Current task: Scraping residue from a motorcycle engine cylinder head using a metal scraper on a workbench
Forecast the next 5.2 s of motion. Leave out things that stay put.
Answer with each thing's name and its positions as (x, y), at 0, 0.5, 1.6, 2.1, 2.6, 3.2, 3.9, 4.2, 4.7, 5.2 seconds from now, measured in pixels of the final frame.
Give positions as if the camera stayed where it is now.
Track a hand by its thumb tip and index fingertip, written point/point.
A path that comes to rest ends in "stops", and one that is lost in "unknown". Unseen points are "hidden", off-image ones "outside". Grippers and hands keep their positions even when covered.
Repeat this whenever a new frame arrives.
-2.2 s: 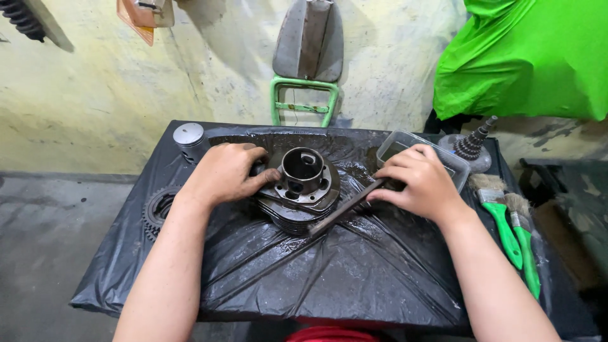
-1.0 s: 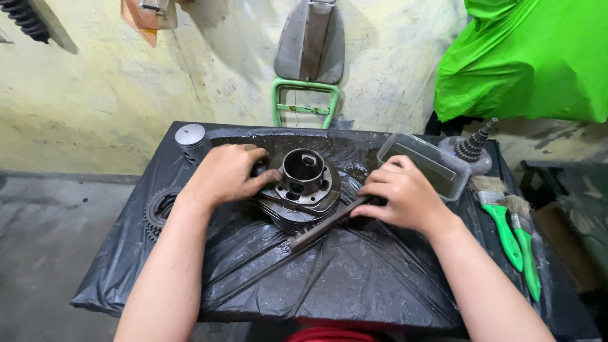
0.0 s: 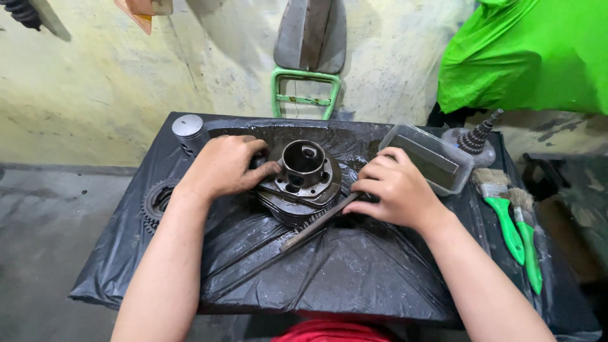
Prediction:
wire brush: (322, 220) (324, 219) (330, 214) (332, 214) (322, 220) (328, 216) (348, 201) (323, 220) stops
right hand: (344, 205)/(354, 191) (344, 204)/(354, 189) (350, 197)/(360, 179) (352, 197)/(361, 182) (344, 203)/(353, 188) (349, 199)/(358, 182) (370, 184)/(380, 167) (344, 205)/(354, 189) stops

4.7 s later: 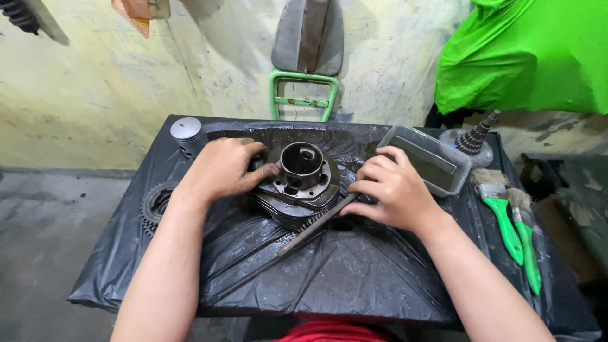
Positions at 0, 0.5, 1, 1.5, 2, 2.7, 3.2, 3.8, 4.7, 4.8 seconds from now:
right hand: (340, 207)/(352, 191) (343, 204)/(354, 189) (344, 204)/(354, 188) (346, 203)/(356, 188) (348, 202)/(356, 187) (343, 204)/(352, 189) (338, 209)/(349, 193) (349, 199)/(359, 183) (339, 210)/(349, 195) (343, 205)/(354, 190)

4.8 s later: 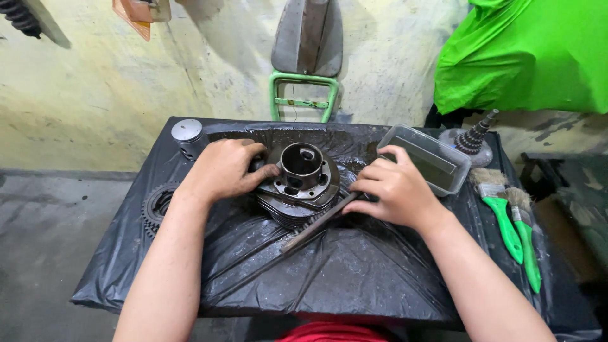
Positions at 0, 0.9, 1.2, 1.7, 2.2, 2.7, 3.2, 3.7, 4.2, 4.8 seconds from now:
wire brush: (321, 221) (318, 225) (342, 206) (342, 205) (337, 209) (339, 207) (338, 208) (337, 208) (334, 213) (344, 203)
right hand: (343, 205)/(353, 190) (342, 210)/(350, 197) (365, 190)/(374, 176) (365, 189)/(374, 173) (359, 194)/(367, 178) (362, 192)/(371, 176) (360, 192)/(369, 177) (358, 194)/(366, 179) (353, 197)/(361, 182) (365, 188)/(375, 174)

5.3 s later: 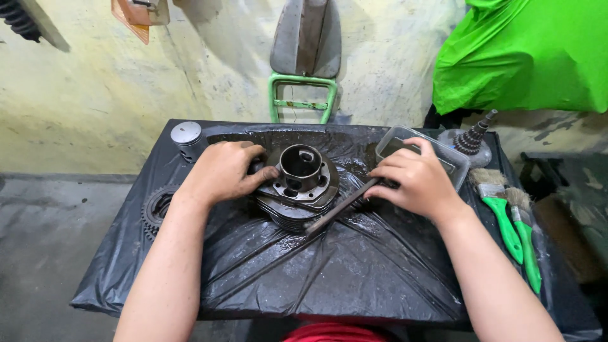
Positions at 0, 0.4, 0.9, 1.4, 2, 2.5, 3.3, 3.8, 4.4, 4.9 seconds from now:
wire brush: (344, 205) (325, 222) (318, 225) (323, 221) (332, 215) (337, 210) (328, 219) (326, 221) (318, 225) (320, 225)
right hand: (365, 189)/(373, 175) (344, 206)/(352, 190) (340, 209)/(348, 194) (344, 205)/(350, 189) (351, 198)/(358, 183) (357, 192)/(366, 178) (348, 204)/(356, 189) (346, 206)/(354, 191) (342, 208)/(349, 194) (342, 210)/(350, 196)

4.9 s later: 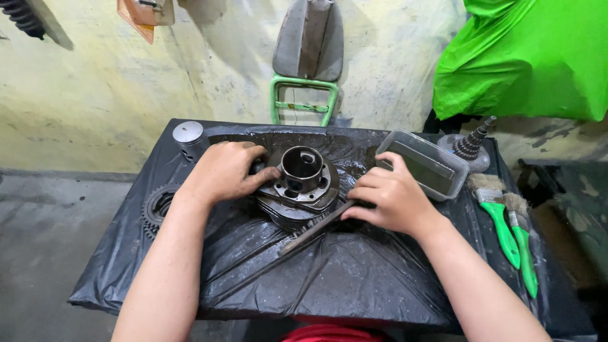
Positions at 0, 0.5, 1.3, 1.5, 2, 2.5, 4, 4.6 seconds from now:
wire brush: (319, 226) (326, 222) (342, 207) (329, 218) (332, 215) (335, 214) (329, 220) (321, 226)
right hand: (341, 211)/(349, 198) (346, 206)/(355, 191) (364, 192)/(373, 177) (348, 204)/(357, 190) (351, 201)/(360, 187) (358, 199)/(367, 186) (350, 207)/(357, 192) (344, 210)/(352, 197)

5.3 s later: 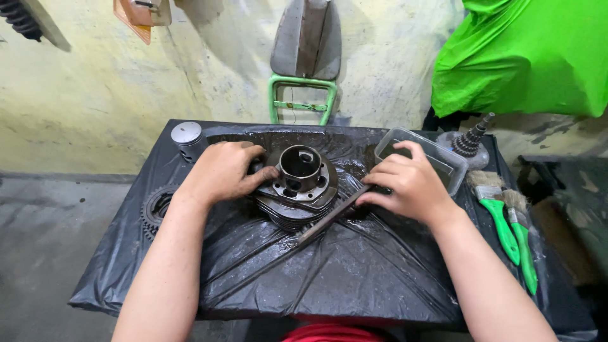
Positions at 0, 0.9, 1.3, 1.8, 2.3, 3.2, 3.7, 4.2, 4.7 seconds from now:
wire brush: (335, 213) (326, 222) (325, 222) (323, 225) (325, 224) (335, 215) (336, 213) (340, 211) (334, 216)
right hand: (355, 196)/(365, 182) (344, 205)/(352, 191) (345, 206)/(352, 193) (344, 207)/(351, 194) (345, 208)/(351, 195) (354, 197)/(359, 185) (357, 194)/(362, 183) (361, 191)/(366, 179) (352, 197)/(357, 184)

